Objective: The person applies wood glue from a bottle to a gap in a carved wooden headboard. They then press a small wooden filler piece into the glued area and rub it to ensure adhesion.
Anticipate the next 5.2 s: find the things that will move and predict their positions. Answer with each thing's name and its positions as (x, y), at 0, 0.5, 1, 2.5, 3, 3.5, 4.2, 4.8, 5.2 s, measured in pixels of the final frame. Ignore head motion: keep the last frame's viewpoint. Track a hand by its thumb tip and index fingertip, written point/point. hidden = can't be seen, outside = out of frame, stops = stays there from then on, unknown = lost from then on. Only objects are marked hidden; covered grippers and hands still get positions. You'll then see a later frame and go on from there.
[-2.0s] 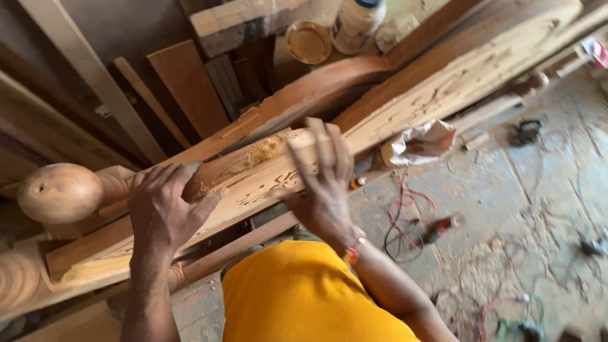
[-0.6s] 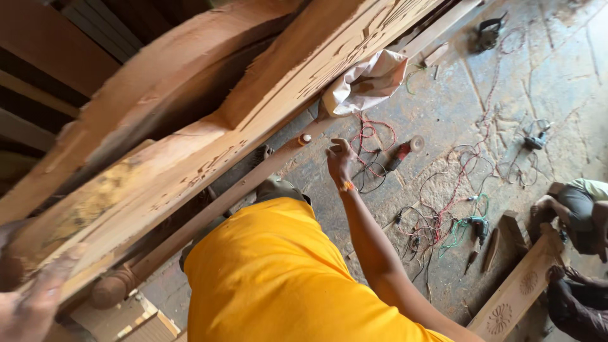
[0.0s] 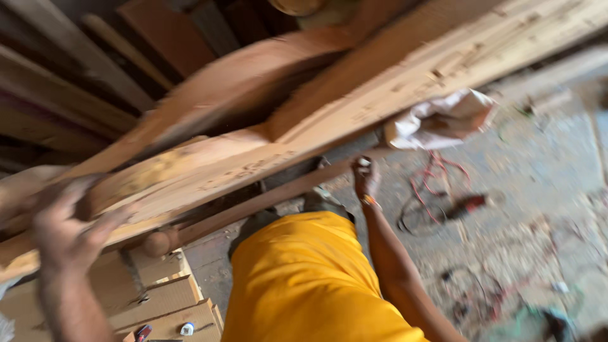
small glue bottle with orange label and white nozzle: (364, 166) (362, 175) (267, 156) (175, 156) (157, 179) (137, 196) (141, 198) (149, 198) (154, 196)
left hand: (133, 202)/(106, 178) (150, 198)/(116, 167) (161, 196)/(126, 165) (172, 179)/(135, 150) (171, 182)/(135, 159) (173, 185)/(135, 170) (167, 186)/(132, 173) (167, 186)/(131, 170) (168, 186)/(133, 167)
right hand: (351, 154)/(360, 143) (347, 182)/(365, 157) (277, 174)/(284, 134) (195, 147)/(207, 107) (181, 169)/(196, 134) (163, 190)/(182, 149) (166, 191)/(185, 153) (174, 190)/(195, 154) (177, 188)/(199, 152)

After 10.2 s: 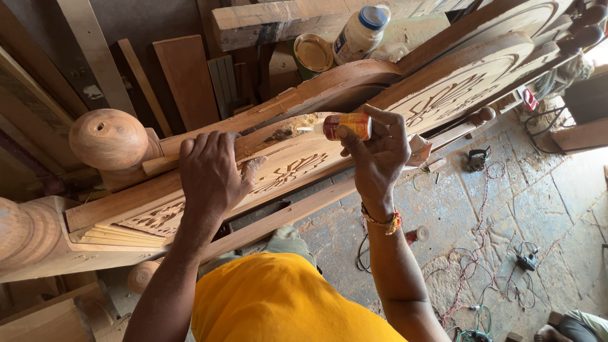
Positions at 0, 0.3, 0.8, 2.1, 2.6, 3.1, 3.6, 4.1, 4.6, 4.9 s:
small glue bottle with orange label and white nozzle: (342, 126) (342, 128) (345, 127) (338, 126) (343, 123) (348, 112) (345, 106) stops
left hand: (262, 160)/(233, 143) (262, 160)/(233, 143) (260, 160)/(232, 143) (258, 161)/(230, 142) (257, 161)/(228, 141) (255, 155)/(220, 134) stops
right hand: (343, 129)/(364, 110) (343, 130)/(365, 111) (345, 130)/(367, 113) (337, 128)/(358, 108) (342, 126)/(363, 106) (347, 113)/(362, 92) (345, 108)/(356, 85) stops

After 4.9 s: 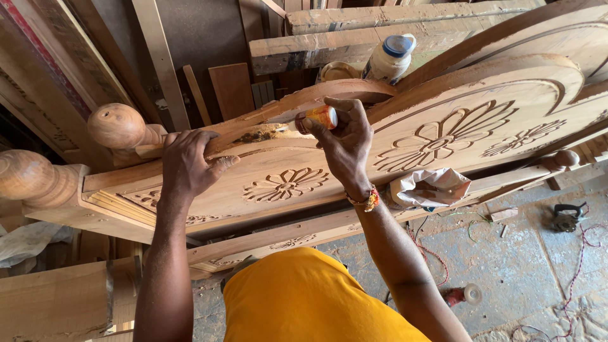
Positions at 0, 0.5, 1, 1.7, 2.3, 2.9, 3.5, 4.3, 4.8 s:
small glue bottle with orange label and white nozzle: (314, 120) (316, 120) (314, 122) (310, 121) (305, 120) (300, 120) (301, 120) (310, 120) (311, 120)
right hand: (309, 121)/(326, 101) (312, 123)/(329, 102) (309, 125)/(327, 103) (305, 123)/(322, 102) (299, 123)/(317, 100) (293, 124)/(310, 102) (295, 123)/(313, 101) (304, 122)/(321, 101) (305, 122)/(322, 101)

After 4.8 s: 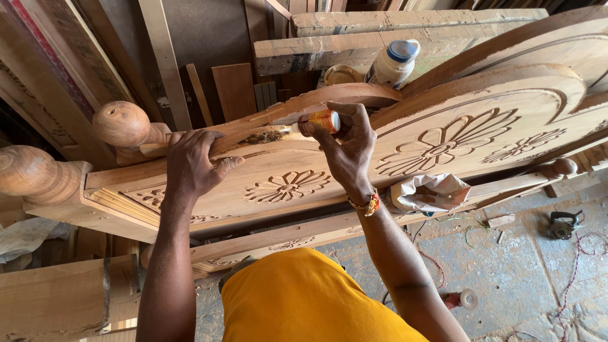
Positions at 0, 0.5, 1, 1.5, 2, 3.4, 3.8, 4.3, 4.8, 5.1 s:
small glue bottle with orange label and white nozzle: (316, 123) (315, 123) (318, 123) (323, 122) (325, 121) (325, 119) (323, 120) (326, 121) stops
right hand: (310, 125)/(328, 105) (310, 125)/(327, 105) (311, 125)/(329, 106) (317, 123)/(336, 105) (321, 122)/(338, 104) (319, 120)/(337, 103) (316, 121)/(334, 103) (319, 122)/(338, 105) stops

